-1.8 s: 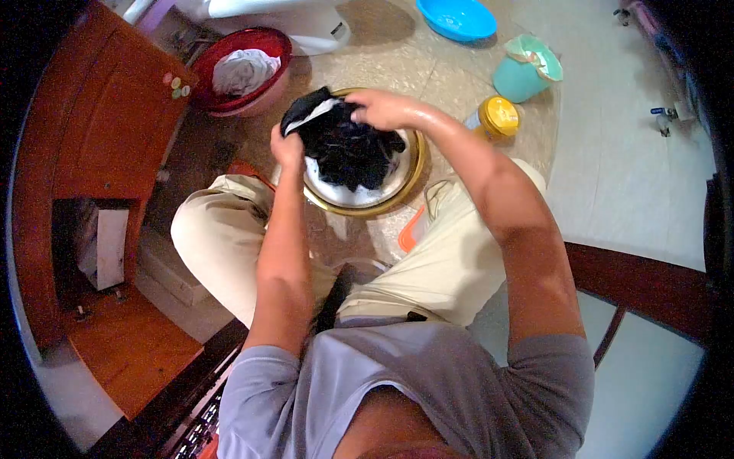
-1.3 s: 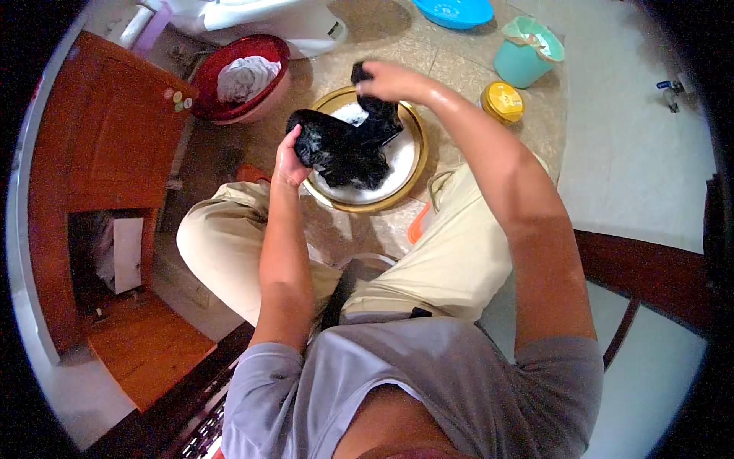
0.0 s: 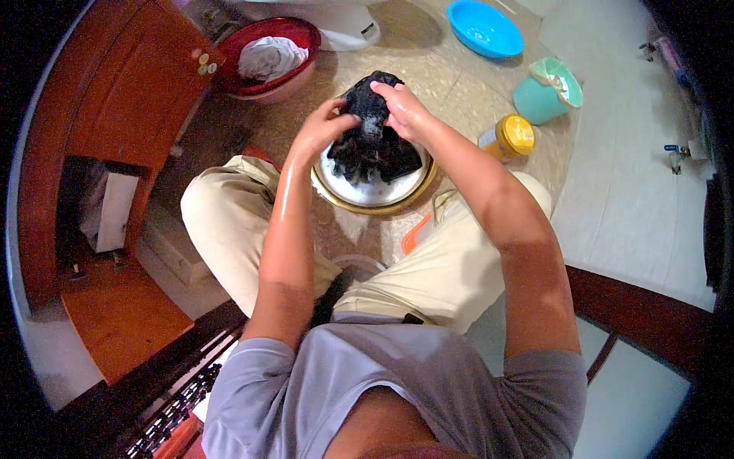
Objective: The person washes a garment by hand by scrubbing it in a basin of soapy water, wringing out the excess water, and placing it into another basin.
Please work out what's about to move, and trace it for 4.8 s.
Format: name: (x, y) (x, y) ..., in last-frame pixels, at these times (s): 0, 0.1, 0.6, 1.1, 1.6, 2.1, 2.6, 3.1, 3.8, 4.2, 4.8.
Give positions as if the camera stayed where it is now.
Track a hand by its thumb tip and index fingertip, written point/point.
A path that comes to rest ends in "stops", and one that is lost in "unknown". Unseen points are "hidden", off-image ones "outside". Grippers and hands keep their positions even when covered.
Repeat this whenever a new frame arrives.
black garment with white waistband: (372, 135) (371, 124) (367, 152) (385, 142) (366, 134) (377, 151) (373, 134) (378, 158) (360, 139) (363, 141) (368, 137)
left hand: (355, 116)/(346, 101) (378, 129)/(359, 98) (367, 118)/(359, 91) (386, 138)/(389, 120) (322, 95)/(324, 90) (381, 123)/(385, 112) (336, 102)/(335, 98) (377, 118)/(381, 111) (333, 99)/(337, 95) (332, 96)/(338, 87) (330, 106)/(324, 92)
right hand: (372, 83)/(369, 91) (367, 81)/(361, 87) (352, 114)/(345, 114) (362, 108)/(354, 104) (363, 114)/(356, 108) (377, 111)/(371, 116) (363, 110)/(361, 114) (359, 112)/(354, 113) (334, 155)/(315, 119) (333, 144)/(317, 108) (347, 141)/(335, 119)

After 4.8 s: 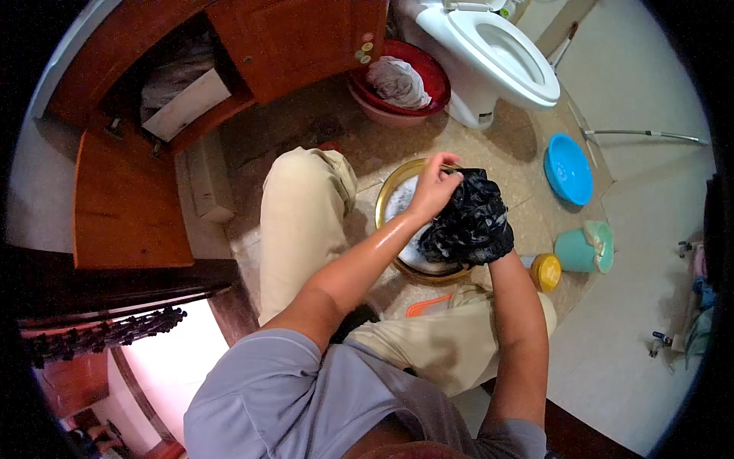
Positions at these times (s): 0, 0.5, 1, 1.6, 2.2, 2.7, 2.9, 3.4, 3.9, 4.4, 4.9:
black garment with white waistband: (468, 221) (467, 220) (468, 221) (474, 203) (443, 211) (446, 206) (455, 210) (445, 209) (447, 204) (449, 211) (446, 205)
left hand: (458, 178)/(459, 164) (451, 180)/(451, 165) (449, 187)/(457, 174) (476, 251)/(494, 239) (427, 194)/(428, 172) (394, 188)/(391, 179) (400, 186)/(403, 184) (439, 170)/(452, 167) (426, 164)/(425, 166) (389, 206)/(390, 198) (410, 213)/(421, 216)
right hand: (450, 213)/(451, 189) (444, 210)/(448, 183) (443, 213)/(449, 183) (460, 200)/(470, 196) (458, 210)/(454, 204) (586, 192)/(582, 186) (577, 189)/(582, 185) (445, 231)/(450, 207) (472, 208)/(470, 205) (479, 194)/(473, 190) (500, 189)/(491, 185)

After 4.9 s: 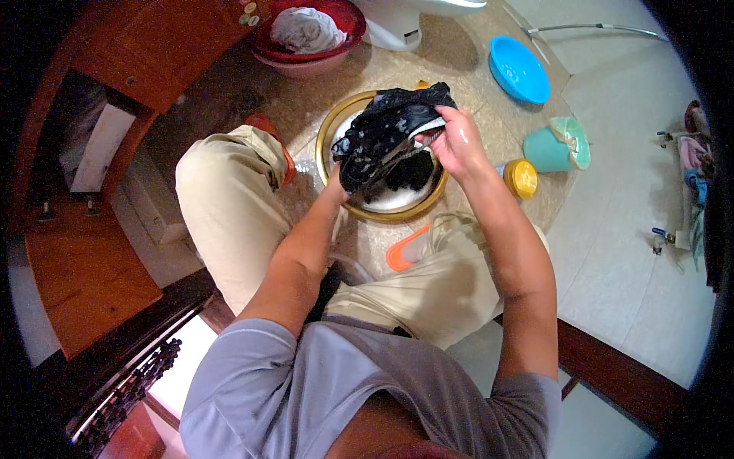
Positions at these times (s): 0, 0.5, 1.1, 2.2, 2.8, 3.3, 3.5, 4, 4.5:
black garment with white waistband: (384, 138) (386, 141) (387, 168) (383, 144) (394, 142) (409, 140) (409, 136) (394, 145) (388, 150)
left hand: (352, 156)/(365, 156) (364, 144)/(380, 148) (379, 156)/(379, 158) (386, 155)/(384, 157) (392, 154)/(367, 162) (351, 153)/(408, 148) (350, 152)/(390, 148) (372, 133)/(363, 136) (376, 119)/(377, 129)
right hand: (436, 104)/(423, 102) (433, 106)/(425, 101) (387, 143)/(393, 128) (449, 132)/(443, 119) (479, 106)/(479, 92) (505, 105)/(498, 92) (504, 107)/(498, 96) (460, 115)/(454, 106) (427, 130)/(423, 114)

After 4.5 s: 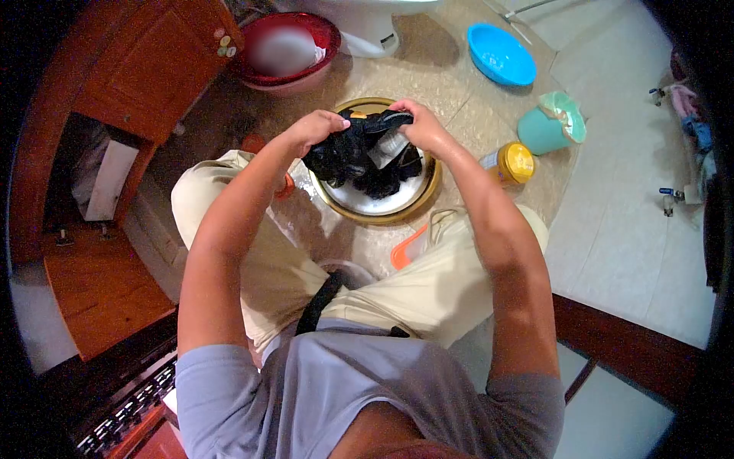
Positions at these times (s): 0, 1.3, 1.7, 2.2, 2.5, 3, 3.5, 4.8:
black garment with white waistband: (365, 151) (369, 159) (375, 153) (396, 102) (424, 87) (428, 89) (378, 143) (371, 197)
left hand: (348, 123)/(352, 133) (314, 145)/(320, 139) (370, 115)/(367, 103) (400, 133)/(361, 47) (434, 135)/(424, 92) (357, 130)/(358, 124) (381, 101)/(388, 94) (363, 154)/(354, 147)
right hand: (399, 126)/(393, 111) (436, 106)/(430, 102) (360, 137)/(369, 87) (400, 72)/(410, 51) (441, 47)/(448, 24) (509, 61)/(511, 46) (404, 171)/(410, 148) (382, 164)/(379, 154)

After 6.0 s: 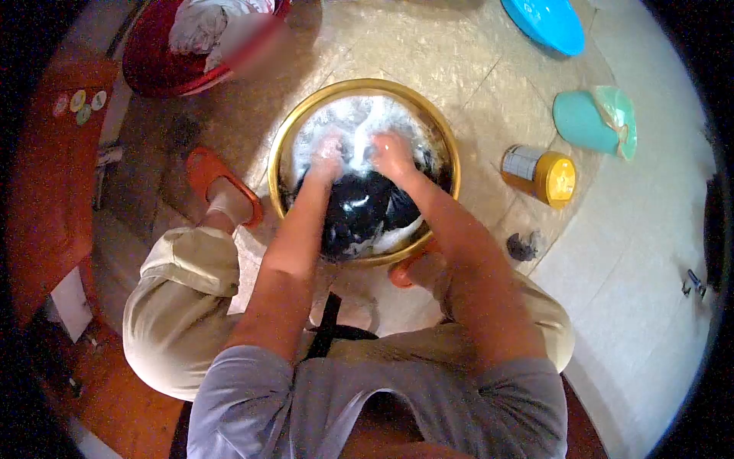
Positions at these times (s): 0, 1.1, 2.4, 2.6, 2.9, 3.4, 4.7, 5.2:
black garment with white waistband: (362, 204) (385, 260) (371, 201) (373, 179) (372, 194) (371, 207) (372, 186) (373, 202)
left hand: (342, 139)/(346, 140) (396, 270)/(399, 217) (350, 146)/(352, 149) (335, 139)/(347, 132) (344, 161)/(343, 154) (335, 128)/(342, 125) (336, 149)/(351, 144) (356, 165)/(347, 144)
right hand: (375, 152)/(371, 142) (423, 242)/(417, 221) (367, 166)/(362, 144) (337, 225)/(325, 199) (368, 150)/(373, 122) (354, 162)/(356, 142) (335, 224)/(325, 210) (387, 169)/(372, 150)

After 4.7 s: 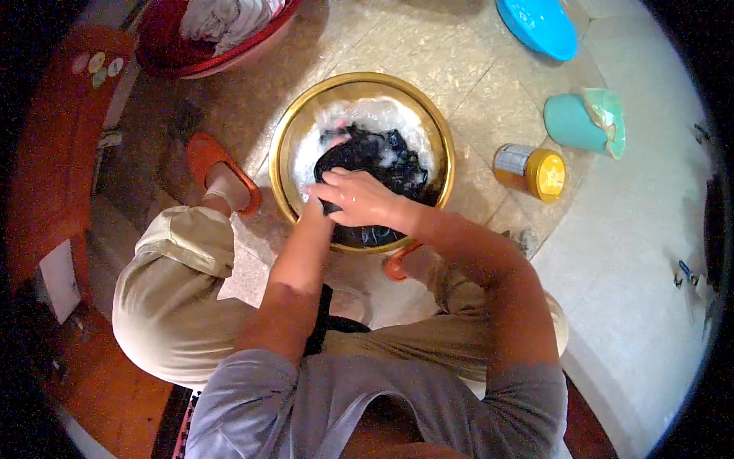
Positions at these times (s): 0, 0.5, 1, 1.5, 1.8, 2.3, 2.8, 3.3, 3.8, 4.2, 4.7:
black garment with white waistband: (372, 172) (370, 192) (376, 176) (374, 198) (375, 190) (373, 179) (375, 194) (370, 175) (371, 189) (363, 189) (414, 243)
left hand: (338, 136)/(352, 133) (355, 155)/(347, 135) (341, 131)/(354, 127) (349, 156)/(348, 138) (339, 113)/(354, 116) (346, 140)/(347, 129) (345, 116)/(352, 114) (339, 135)/(344, 130) (347, 127)/(352, 126) (357, 143)/(360, 127) (462, 238)/(442, 153)
right hand: (335, 207)/(326, 192) (384, 160)/(371, 143) (330, 204)/(321, 186) (384, 155)/(376, 138) (349, 168)/(346, 165) (376, 141)/(378, 121) (357, 175)/(347, 165) (379, 144)/(371, 120) (362, 148)/(361, 141) (362, 209)/(352, 170) (471, 146)/(430, 156)

